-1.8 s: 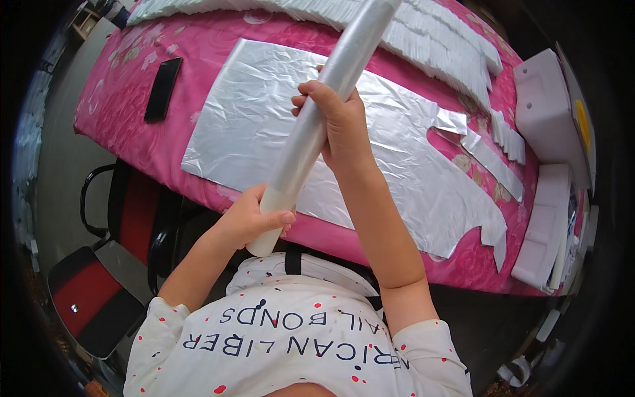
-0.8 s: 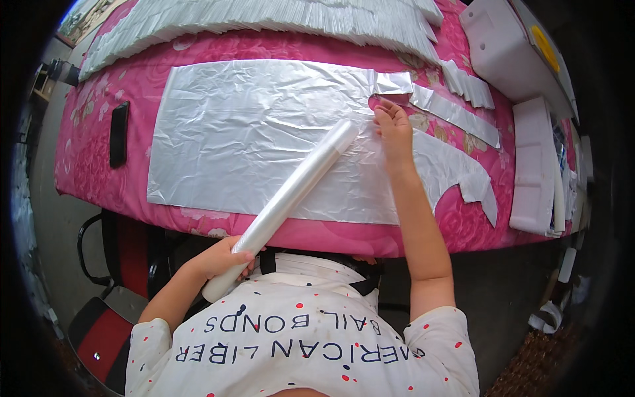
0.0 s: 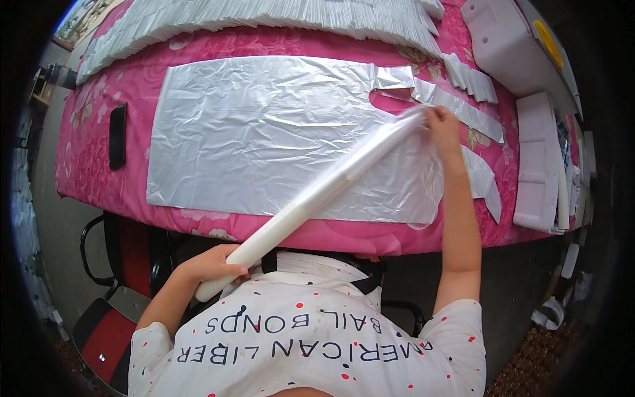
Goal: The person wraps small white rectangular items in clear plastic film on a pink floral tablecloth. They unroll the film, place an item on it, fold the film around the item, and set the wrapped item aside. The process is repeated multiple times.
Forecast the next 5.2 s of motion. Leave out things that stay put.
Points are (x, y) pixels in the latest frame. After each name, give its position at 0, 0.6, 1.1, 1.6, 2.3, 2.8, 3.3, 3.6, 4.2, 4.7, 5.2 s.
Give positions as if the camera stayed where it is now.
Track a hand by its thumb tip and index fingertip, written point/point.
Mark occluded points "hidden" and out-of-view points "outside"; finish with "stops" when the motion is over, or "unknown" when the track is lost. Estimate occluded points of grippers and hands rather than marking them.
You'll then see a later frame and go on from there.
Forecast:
white rolling tube: (278, 228) (308, 186) (315, 172) (339, 170) (336, 189) (337, 99) stops
thin translucent plastic apron: (355, 165) (351, 163) (351, 149) (348, 148) (329, 163) (327, 173) (328, 189) (329, 189) (335, 150) (336, 148) (330, 189)
left hand: (249, 274)/(254, 263) (281, 200)/(292, 168) (323, 264)/(342, 223) (322, 268)/(342, 229) (320, 247)/(344, 229) (312, 249)/(333, 236) (307, 240)/(324, 216) (314, 218)/(323, 186) (332, 206)/(329, 163) (320, 177)/(330, 154) (309, 215)/(328, 192)
right hand: (426, 108)/(423, 109) (395, 98)/(393, 96) (378, 86)/(382, 79) (372, 194)/(371, 166) (373, 202)/(367, 178) (366, 129)/(360, 97) (338, 214)/(326, 198) (346, 201)/(336, 188) (340, 167)/(346, 179) (354, 167)/(340, 147) (346, 203)/(336, 191)

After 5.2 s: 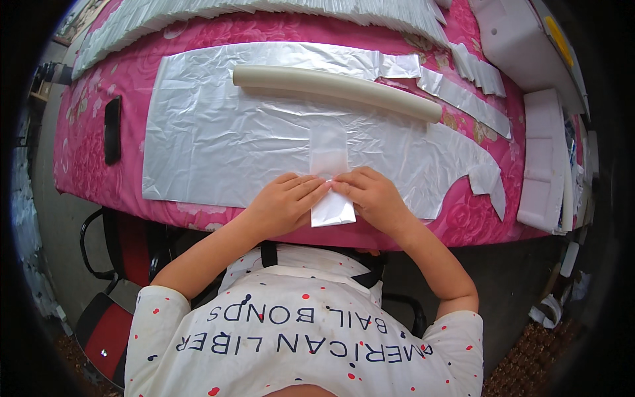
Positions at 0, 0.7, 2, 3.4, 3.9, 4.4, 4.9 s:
white rolling tube: (339, 87) (339, 87) (339, 87) (343, 107) (343, 136) (352, 149) (353, 152)
thin translucent plastic apron: (330, 181) (330, 154) (308, 221) hidden hidden hidden hidden
left hand: (308, 208)/(329, 184) (319, 161)/(305, 112) (301, 230)/(319, 193) (325, 191)/(326, 142) (358, 194)/(358, 136) (362, 213)/(370, 165) (359, 216)/(367, 174)
right hand: (347, 196)/(337, 184) (343, 158)/(348, 170) (321, 225)/(310, 215) (398, 154)/(400, 122) (429, 185)/(442, 159) (443, 185)/(458, 164) (476, 176)/(487, 163)

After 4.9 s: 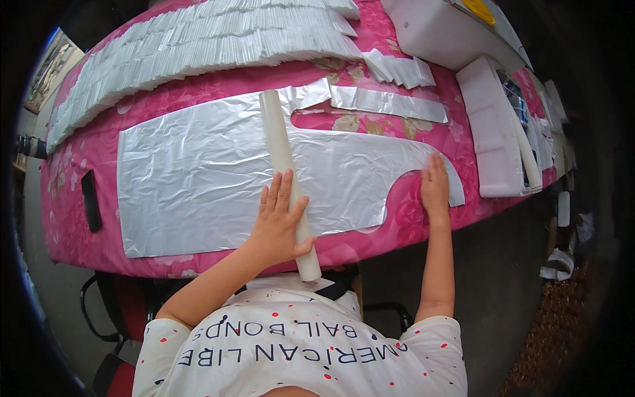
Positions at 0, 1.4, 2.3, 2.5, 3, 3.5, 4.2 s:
left hand: (308, 239)/(305, 199) (310, 239)/(308, 205) (226, 203)/(230, 204) (159, 199)/(165, 200) (276, 199)/(264, 181) (172, 191)/(170, 191) (169, 188)/(159, 167)
right hand: (424, 170)/(432, 154) (439, 170)/(441, 166) (296, 266)/(290, 233) (318, 253)/(320, 229) (300, 265)/(320, 253) (301, 264)/(319, 253) (329, 216)/(342, 197)

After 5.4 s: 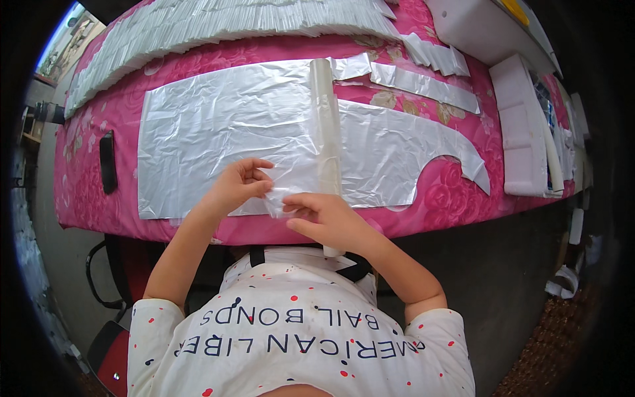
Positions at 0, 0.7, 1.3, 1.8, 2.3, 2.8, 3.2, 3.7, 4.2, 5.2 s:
white rolling tube: (328, 156) (328, 157) (329, 157) (318, 159) (271, 161) (250, 162) (246, 161) (238, 162) (228, 158) (232, 159)
thin translucent plastic apron: (273, 149) (269, 144) (267, 145) (254, 139) (212, 151) (200, 155) (197, 157) (192, 153) (202, 133) (213, 137)
left hand: (270, 183)/(273, 169) (337, 200)/(317, 147) (337, 214)/(311, 148) (300, 203)/(263, 140) (211, 226)/(189, 184) (194, 227)/(181, 196) (188, 226)/(184, 213) (164, 172)/(161, 165) (198, 146)/(196, 129) (174, 126)/(182, 102)
right hand: (294, 222)/(287, 201) (323, 239)/(341, 229) (334, 220)/(348, 194) (319, 206)/(304, 162) (266, 190)/(250, 162) (244, 196)/(226, 159) (237, 191)/(224, 157) (232, 193)/(221, 154) (222, 200)/(209, 162) (228, 207)/(212, 167)

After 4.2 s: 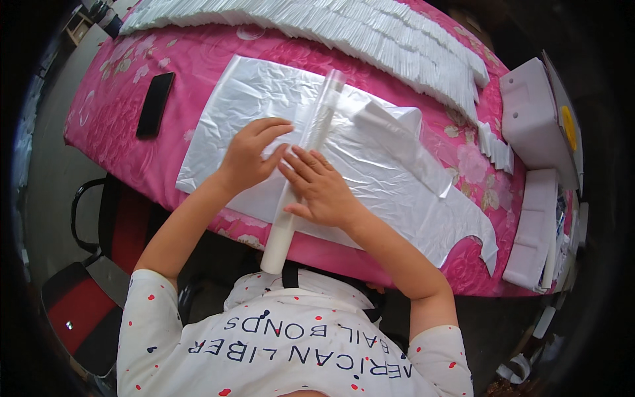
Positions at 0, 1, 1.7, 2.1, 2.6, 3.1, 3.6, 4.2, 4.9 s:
white rolling tube: (304, 169) (306, 171) (333, 181) (307, 172) (235, 144) (235, 133) (231, 130) (211, 129) (267, 137)
thin translucent plastic apron: (293, 134) (295, 141) (302, 146) (292, 146) (239, 136) (239, 123) (233, 124) (222, 108) (272, 110)
left hand: (283, 145)/(291, 128) (250, 106)/(273, 87) (252, 136)/(261, 100) (227, 119)/(228, 87) (223, 196)/(213, 158) (226, 201)/(206, 157) (218, 203)/(196, 174) (207, 208)/(170, 184) (250, 239)/(272, 218)
right hand: (285, 208)/(284, 164) (288, 218)/(284, 171) (336, 234)/(334, 188) (295, 223)/(288, 174) (378, 186)/(400, 170) (472, 209)/(474, 202) (470, 198)/(484, 179) (183, 174)/(178, 143) (242, 118)/(257, 101)

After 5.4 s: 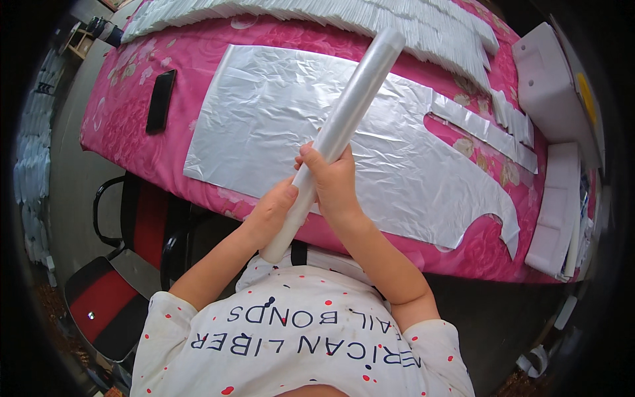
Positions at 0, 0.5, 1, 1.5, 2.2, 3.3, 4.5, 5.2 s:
white rolling tube: (329, 145) (338, 146) (310, 195) (307, 200) (306, 204) (366, 175) (376, 204) (398, 110)
thin translucent plastic apron: (344, 117) (350, 120) (330, 173) (330, 176) (338, 175) (373, 145) (361, 166) (353, 185)
left hand: (293, 182)/(310, 179) (292, 175)/(319, 192) (282, 234)/(281, 241) (280, 237)/(279, 243) (281, 241)/(283, 238) (323, 235)/(349, 202) (332, 249)/(356, 223) (320, 247)/(342, 236)
right hand: (302, 146)/(318, 134) (336, 133)/(325, 123) (404, 110)/(397, 108) (378, 127)/(375, 132) (398, 126)/(395, 129) (414, 101)/(411, 102) (390, 214)/(385, 189) (399, 153)/(384, 128)

